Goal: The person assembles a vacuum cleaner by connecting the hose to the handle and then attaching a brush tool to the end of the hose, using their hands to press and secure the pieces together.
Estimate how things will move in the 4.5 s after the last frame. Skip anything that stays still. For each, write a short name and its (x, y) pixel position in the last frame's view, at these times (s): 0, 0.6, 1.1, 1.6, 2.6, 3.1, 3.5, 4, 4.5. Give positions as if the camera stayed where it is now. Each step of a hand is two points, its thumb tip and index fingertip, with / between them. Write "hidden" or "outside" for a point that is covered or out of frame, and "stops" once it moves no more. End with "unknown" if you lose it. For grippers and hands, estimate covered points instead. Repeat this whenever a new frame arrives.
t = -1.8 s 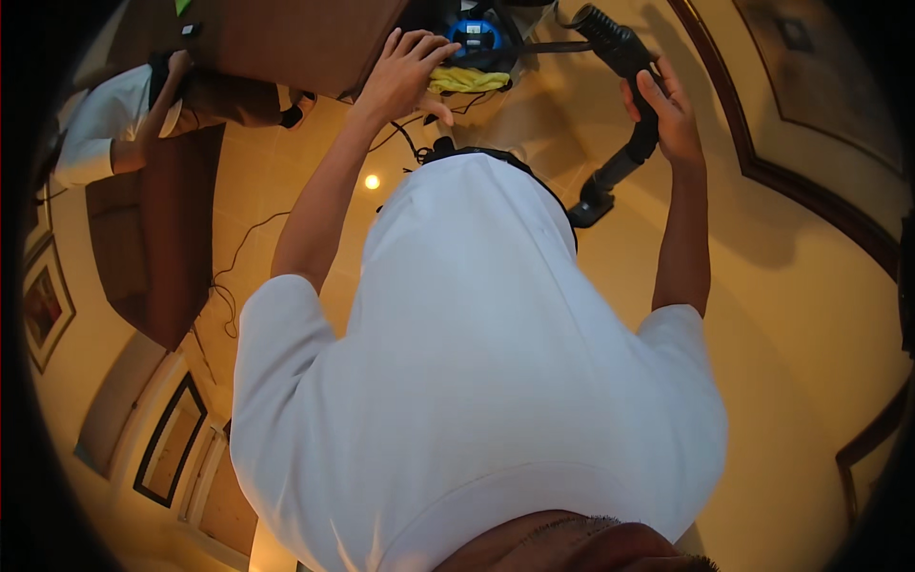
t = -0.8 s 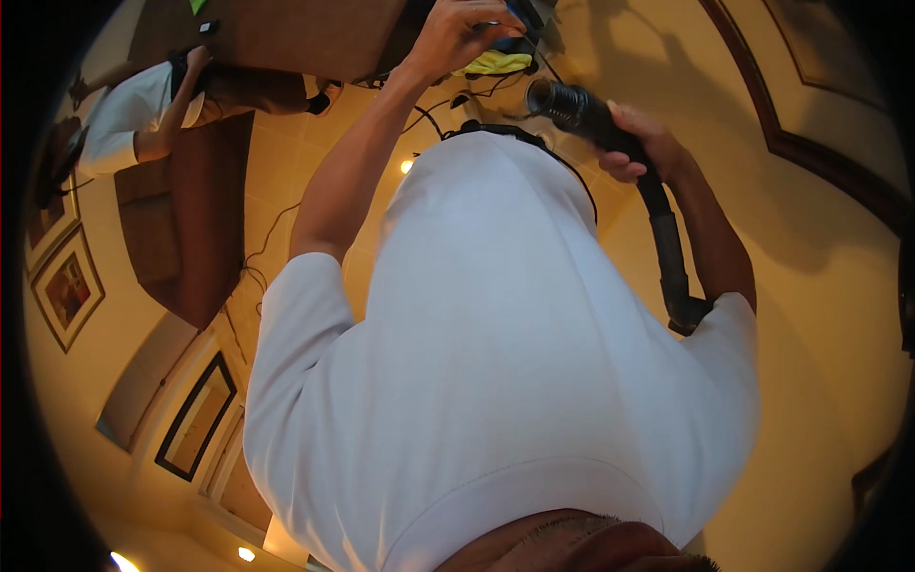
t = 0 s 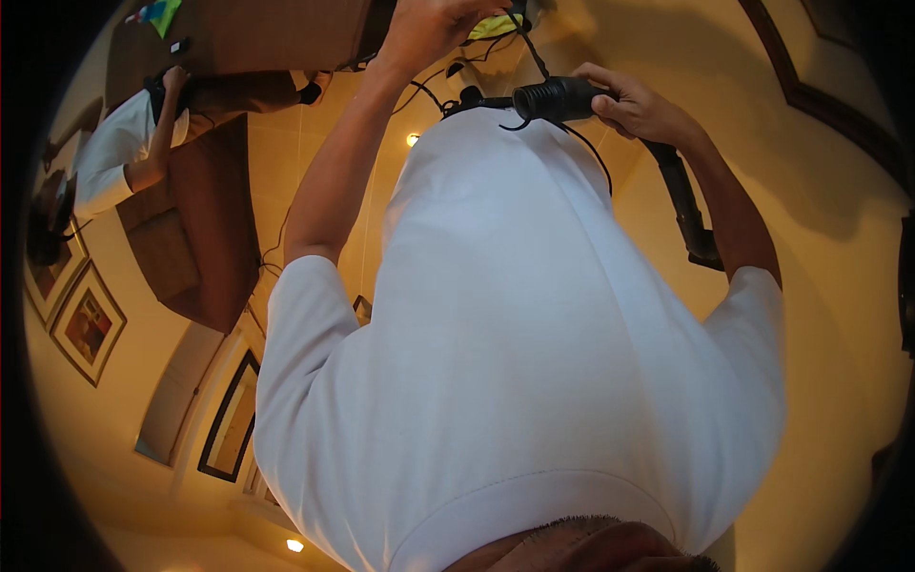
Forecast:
black vacuum handle with hose stub and brush nozzle: (658, 146) (664, 134) (678, 133) (689, 86) (726, 157) (736, 217) (724, 242) (717, 195) (726, 189)
left hand: (497, 7)/outside (552, 61)/(553, 52) (613, 106)/(582, 104) (629, 86)/(624, 76) (660, 66)/(648, 26) (656, 39)/(647, 27) outside (688, 87)/(671, 81) (686, 148)/(670, 121)
right hand: (586, 86)/(575, 86) (620, 153)/(625, 124) (644, 152)/(647, 115) (657, 78)/(669, 61) (734, 78)/(703, 91) (782, 140)/(708, 161) (743, 196)/(686, 215) (687, 194)/(678, 183) (686, 179)/(692, 168)

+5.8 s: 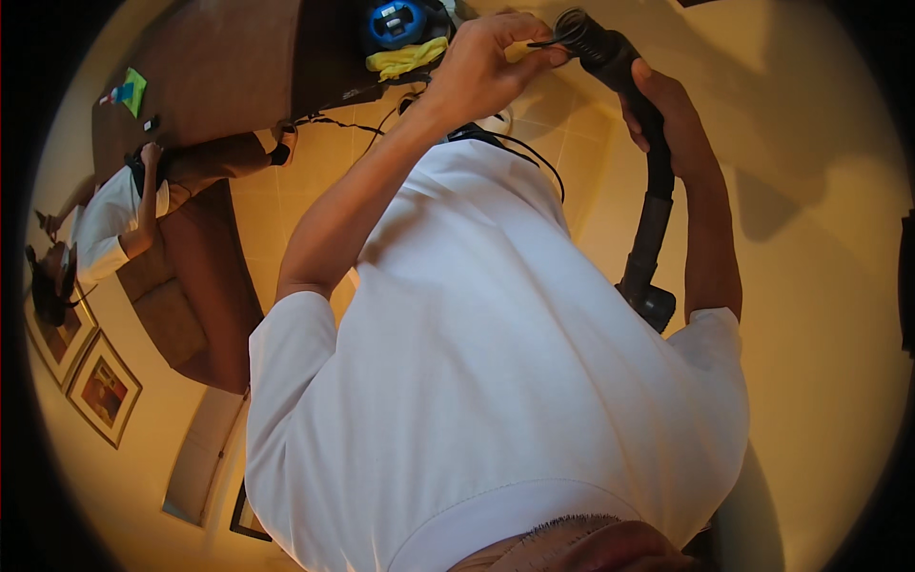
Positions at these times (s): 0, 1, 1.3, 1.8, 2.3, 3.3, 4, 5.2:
black vacuum handle with hose stub and brush nozzle: (655, 140) (609, 87) (619, 91) (626, 116) (656, 149) (615, 69) (629, 89) (536, 59)
left hand: (552, 65)/(549, 47) (407, 73)/(399, 64) (450, 49)/(419, 14) (543, 10)/(542, 5) (536, 0)/outside (488, 66)/(477, 43) (530, 80)/(531, 29) (487, 32)/(502, 13)
right hand: (633, 60)/(626, 104) (585, 1)/(573, 47) outside/(578, 46) (636, 28)/(596, 75) (602, 73)/(610, 103) (574, 50)/(610, 57) (589, 100)/(631, 64) (515, 74)/(523, 53)

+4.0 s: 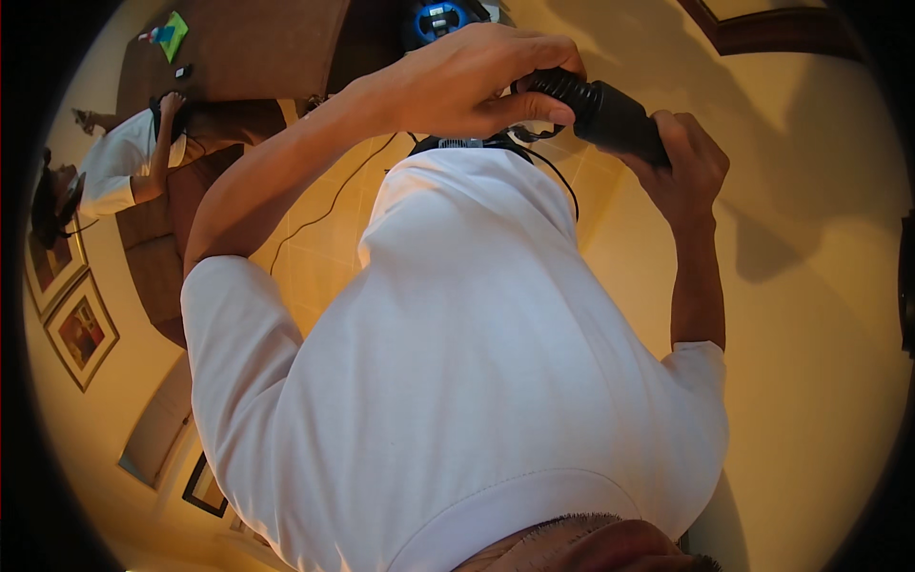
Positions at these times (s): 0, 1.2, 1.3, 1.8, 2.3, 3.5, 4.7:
black vacuum handle with hose stub and brush nozzle: (643, 140) (565, 95) (567, 85) (580, 48) outside outside outside
left hand: (562, 119)/(572, 74) (526, 62)/(544, 48) (527, 46)/(541, 39) (532, 19)/(555, 11) outside outside outside
right hand: (606, 143)/(650, 119) (543, 105)/(554, 86) (548, 94)/(557, 76) (554, 56)/(566, 36) outside outside outside

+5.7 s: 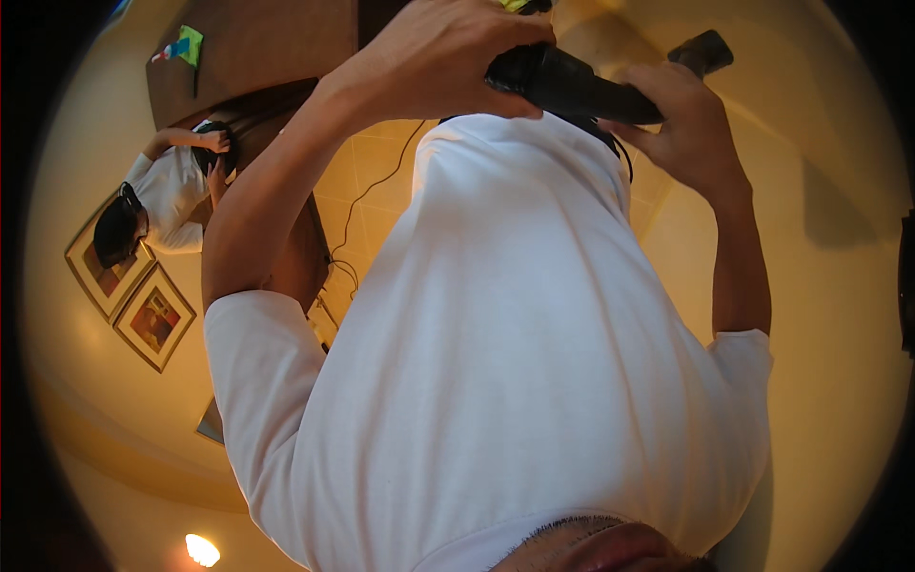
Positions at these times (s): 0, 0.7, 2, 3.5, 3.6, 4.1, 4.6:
black vacuum handle with hose stub and brush nozzle: (622, 100) (637, 142) (631, 258) (624, 293) (623, 298) (629, 305) (621, 299)
left hand: (530, 104)/(543, 43) (540, 149)/(537, 117) (602, 245)/(665, 203) (586, 260)/(621, 260) (589, 260)/(622, 258) (600, 269)/(645, 263) (587, 260)/(592, 248)
right hand: (610, 118)/(623, 82) (658, 134)/(644, 109) (584, 277)/(621, 214) (615, 276)/(602, 263) (614, 283)/(600, 268) (622, 277)/(612, 271) (612, 278)/(601, 258)

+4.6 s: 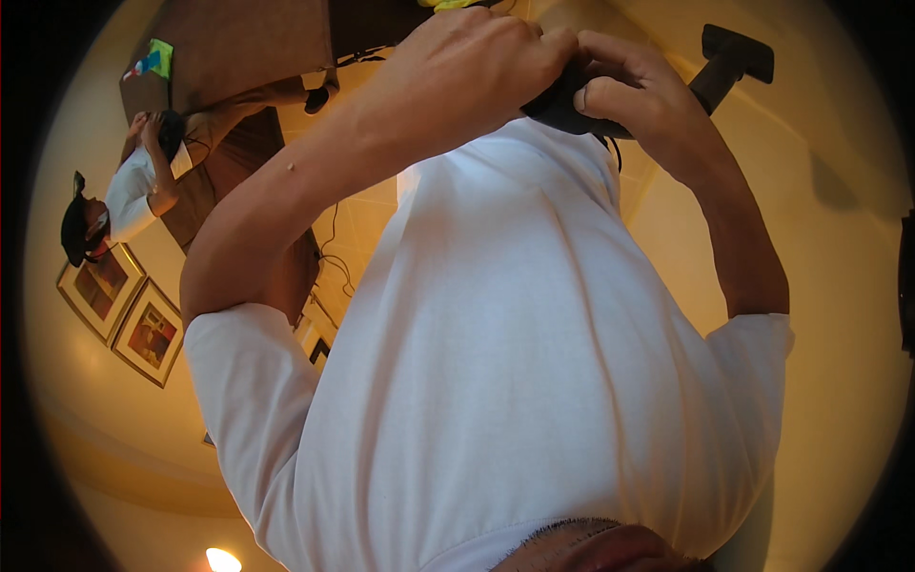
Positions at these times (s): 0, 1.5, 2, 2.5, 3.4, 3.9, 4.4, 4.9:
black vacuum handle with hose stub and brush nozzle: (608, 120) (622, 43) (613, 35) outside outside hidden hidden hidden
left hand: (533, 63)/(533, 43) outside outside outside outside outside unknown
right hand: (580, 82)/(562, 76) (607, 6)/outside (601, 8)/outside outside outside unknown

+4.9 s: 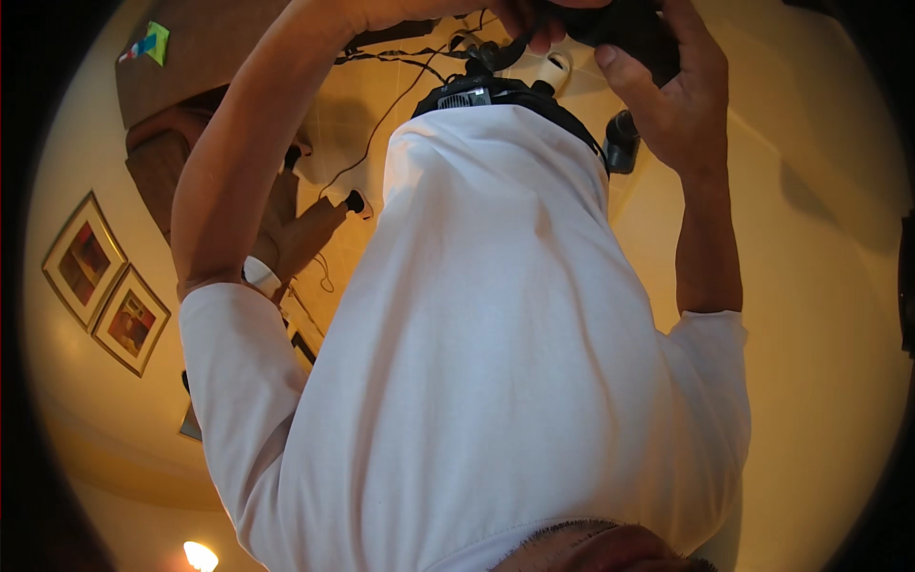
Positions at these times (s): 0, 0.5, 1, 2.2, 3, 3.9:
black vacuum handle with hose stub and brush nozzle: (646, 40) (654, 44) (659, 51) (664, 107) (670, 108) (662, 101)
left hand: outside/(594, 5) outside/(594, 4) (638, 33)/(587, 10) (652, 96)/(611, 75) (652, 99)/(601, 62) (599, 111)/(646, 23)
right hand: (613, 52)/outside (619, 58)/outside (628, 67)/(655, 6) (638, 125)/(655, 59) (651, 130)/(675, 61) (635, 132)/(667, 37)

